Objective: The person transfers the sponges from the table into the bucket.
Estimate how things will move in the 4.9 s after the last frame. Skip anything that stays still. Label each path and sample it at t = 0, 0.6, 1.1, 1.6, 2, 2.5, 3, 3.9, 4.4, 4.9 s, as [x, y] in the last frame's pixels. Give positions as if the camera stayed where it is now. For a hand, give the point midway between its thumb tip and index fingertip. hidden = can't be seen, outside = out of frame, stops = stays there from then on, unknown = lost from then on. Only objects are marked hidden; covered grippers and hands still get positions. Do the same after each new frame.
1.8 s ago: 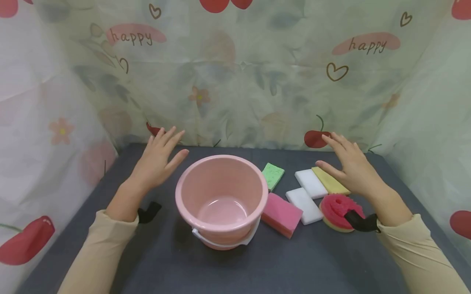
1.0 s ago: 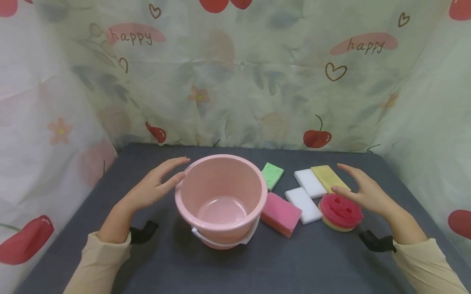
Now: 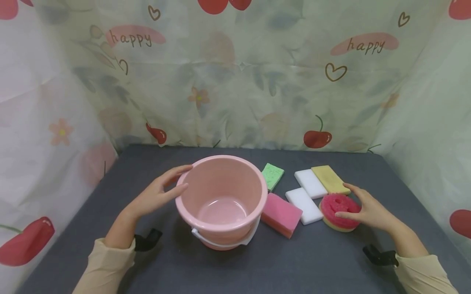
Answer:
round pink and yellow smiley sponge: [340, 212] [340, 212] [341, 211] [340, 210] [342, 207] [341, 200] [341, 195] [325, 182] [316, 177] [309, 174]
right hand: [336, 199] [334, 203] [333, 204] [333, 201] [335, 199] [336, 194] [336, 190] [319, 178] [311, 172] [305, 170]

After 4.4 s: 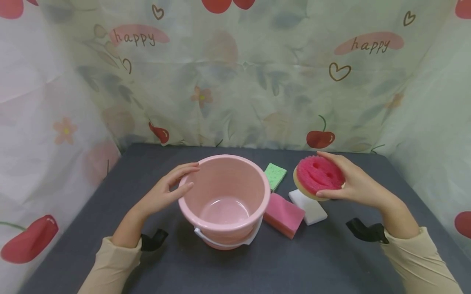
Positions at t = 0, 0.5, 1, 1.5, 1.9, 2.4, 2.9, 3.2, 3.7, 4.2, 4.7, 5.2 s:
round pink and yellow smiley sponge: [319, 177] [312, 174] [304, 168] [294, 167] [285, 168] [272, 172] [259, 175] [254, 177] [248, 181] [242, 185] [241, 189] [238, 192]
right hand: [314, 173] [308, 170] [301, 166] [293, 165] [284, 166] [272, 170] [260, 173] [255, 176] unknown

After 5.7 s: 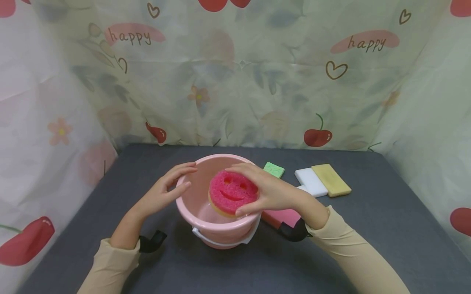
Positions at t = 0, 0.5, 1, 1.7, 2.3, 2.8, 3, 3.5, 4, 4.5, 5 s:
round pink and yellow smiley sponge: [233, 194] [232, 194] [231, 195] [233, 207] stops
right hand: [231, 191] [230, 192] [228, 192] [233, 189] [249, 181] [263, 176] [269, 176] [281, 180] [286, 187] [286, 196] [283, 206]

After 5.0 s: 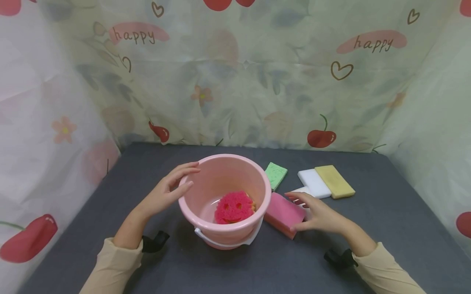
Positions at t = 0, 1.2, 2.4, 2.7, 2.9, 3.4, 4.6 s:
rectangular pink and orange sponge: [284, 215] [285, 212] [289, 207] [290, 203] [290, 202] [292, 195] [298, 174]
right hand: [286, 208] [285, 208] [288, 203] [290, 199] [290, 198] [292, 193] [302, 173]

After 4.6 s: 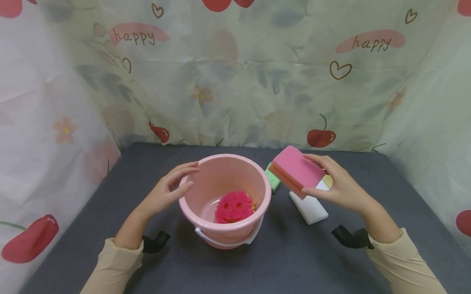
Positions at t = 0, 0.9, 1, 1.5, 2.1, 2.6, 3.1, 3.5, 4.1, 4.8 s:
rectangular pink and orange sponge: [297, 172] [294, 164] [292, 162] [279, 161] [268, 163] [254, 169] [243, 176] [237, 181] [229, 187] [224, 193]
right hand: [302, 173] [300, 166] [298, 165] [288, 163] [275, 166] [262, 171] [252, 178] [245, 182] [236, 188] [231, 193]

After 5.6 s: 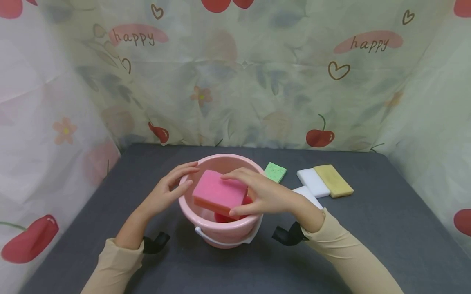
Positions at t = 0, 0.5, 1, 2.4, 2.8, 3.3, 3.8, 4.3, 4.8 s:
rectangular pink and orange sponge: [219, 194] [217, 196] [215, 198] [219, 206] stops
right hand: [226, 194] [225, 195] [221, 197] [232, 192] [246, 184] [266, 173] [283, 166] [295, 163] [309, 161]

